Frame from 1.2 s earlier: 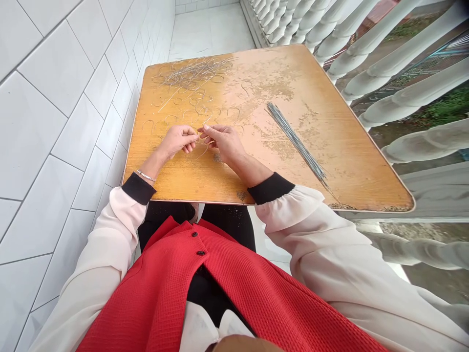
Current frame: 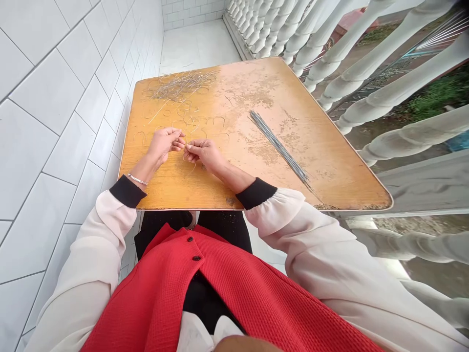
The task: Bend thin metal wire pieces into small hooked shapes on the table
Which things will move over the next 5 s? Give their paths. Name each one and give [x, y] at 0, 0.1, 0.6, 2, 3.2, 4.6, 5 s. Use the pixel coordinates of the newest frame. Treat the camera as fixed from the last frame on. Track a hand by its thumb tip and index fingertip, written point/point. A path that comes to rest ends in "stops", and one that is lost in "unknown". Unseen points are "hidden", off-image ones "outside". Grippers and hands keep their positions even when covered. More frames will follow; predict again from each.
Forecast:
thin metal wire piece: [186, 147] [189, 146] [192, 150] [204, 148] [194, 140] [186, 148] [190, 148]
left hand: [180, 131]/[183, 136] [182, 129]/[185, 135] [184, 128]/[187, 139] [199, 159]/[202, 159] [195, 136]/[195, 144] [186, 125]/[185, 132] [191, 129]/[190, 136]
right hand: [183, 145]/[187, 153] [186, 143]/[188, 151] [193, 138]/[195, 145] [201, 122]/[205, 132] [198, 129]/[197, 136] [180, 144]/[186, 150] [188, 129]/[190, 138]

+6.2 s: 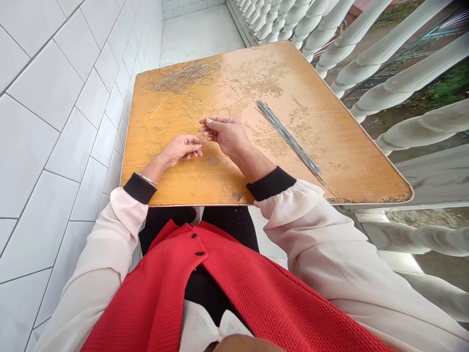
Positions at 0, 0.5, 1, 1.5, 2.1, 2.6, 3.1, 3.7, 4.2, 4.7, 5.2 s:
thin metal wire piece: [203, 138] [207, 133] [202, 133] [201, 131] [203, 132] [194, 136] [191, 141] [189, 138] [190, 138] [194, 134] [193, 135]
left hand: [202, 148]/[204, 147] [206, 135]/[205, 141] [201, 129]/[202, 141] [202, 131]/[201, 139] [205, 132]/[202, 139] [194, 130]/[192, 136] [192, 131]/[191, 133] [193, 129]/[189, 132] [189, 132]/[187, 133] [190, 127]/[190, 134] [191, 126]/[190, 134]
right hand: [201, 116]/[203, 122] [208, 114]/[208, 119] [199, 121]/[203, 125] [201, 126]/[204, 124] [198, 127]/[202, 124] [192, 137]/[195, 144] [192, 143]/[192, 150] [190, 142]/[189, 148] [191, 140]/[195, 146] [198, 135]/[198, 141] [191, 133]/[192, 137]

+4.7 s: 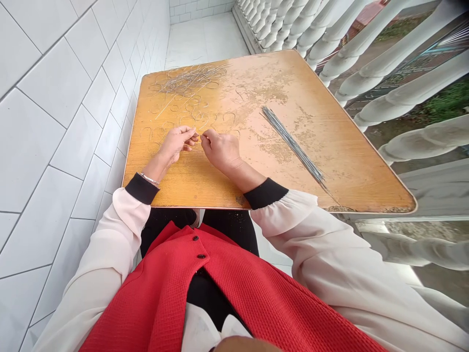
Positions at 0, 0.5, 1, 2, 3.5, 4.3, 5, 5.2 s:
left hand: [195, 129]/[195, 136] [196, 128]/[195, 136] [208, 130]/[204, 143] [203, 135]/[202, 146] [208, 108]/[202, 123] [201, 126]/[199, 135] [199, 143]/[202, 144] [200, 144]/[203, 145]
right hand: [203, 137]/[203, 143] [196, 135]/[197, 139] [204, 124]/[207, 131] [208, 117]/[206, 125] [194, 140]/[201, 145] [207, 129]/[209, 130] [213, 129]/[207, 127] [213, 132]/[207, 127]

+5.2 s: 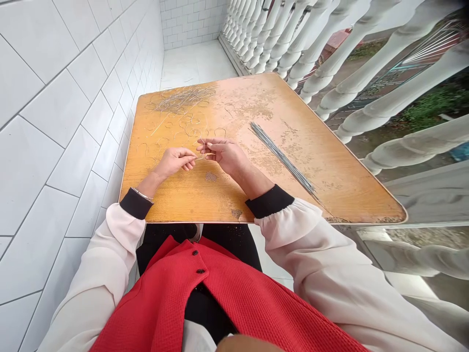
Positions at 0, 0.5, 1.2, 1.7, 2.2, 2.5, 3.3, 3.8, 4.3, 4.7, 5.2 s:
left hand: [194, 158]/[196, 159] [195, 147]/[195, 149] [194, 149]/[190, 154] [193, 147]/[189, 151] [199, 151]/[193, 160] [202, 163]/[195, 168] [198, 156]/[199, 159] [195, 148]/[199, 155] [196, 150]/[198, 153] [197, 151]/[202, 154] [197, 156]/[202, 157]
right hand: [205, 148]/[199, 143] [196, 153]/[195, 156] [197, 153]/[198, 161] [191, 154]/[193, 154] [193, 144]/[201, 152] [195, 143]/[201, 150] [203, 138]/[208, 146] [205, 139]/[209, 145] [201, 140]/[207, 147] [200, 144]/[206, 151] [207, 134]/[214, 142]

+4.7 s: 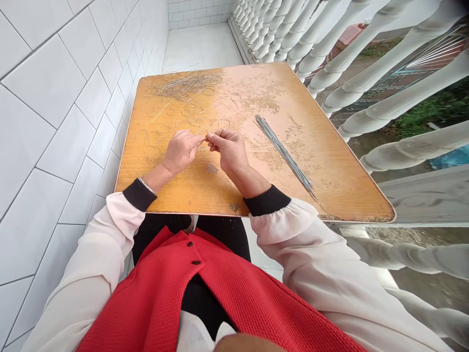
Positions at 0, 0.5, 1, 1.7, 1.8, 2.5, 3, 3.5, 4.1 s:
left hand: [199, 141]/[204, 145] [199, 146]/[203, 148] [199, 149]/[203, 150] [202, 149]/[202, 152] [203, 142]/[202, 142] [198, 129]/[200, 128] [201, 120]/[203, 121] [194, 120]/[196, 119] [194, 123]/[194, 121]
right hand: [203, 134]/[209, 141] [211, 123]/[217, 133] [206, 124]/[208, 132] [199, 140]/[202, 138] [201, 141]/[201, 141] [207, 143]/[201, 146] [205, 140]/[201, 142] [194, 141]/[195, 141] [201, 132]/[200, 138]

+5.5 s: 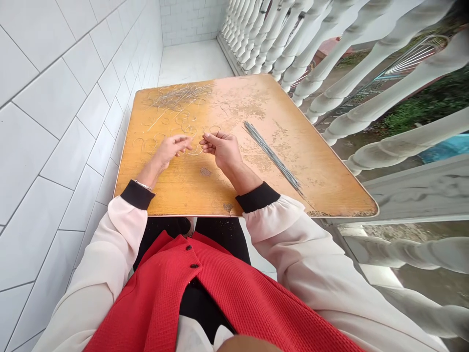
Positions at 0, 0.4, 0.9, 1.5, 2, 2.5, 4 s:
thin metal wire piece: [197, 146] [201, 143] [205, 140] [203, 142] [205, 144] [200, 147] [191, 147]
left hand: [192, 140]/[193, 141] [196, 149]/[196, 147] [195, 139]/[197, 140] [198, 140]/[197, 147] [199, 149]/[200, 148] [195, 149]/[196, 148] [186, 150]/[192, 150]
right hand: [199, 131]/[206, 139] [206, 130]/[206, 132] [211, 126]/[211, 129] [204, 129]/[207, 134] [207, 132]/[207, 135] [199, 138]/[203, 144] [199, 148]/[190, 151]

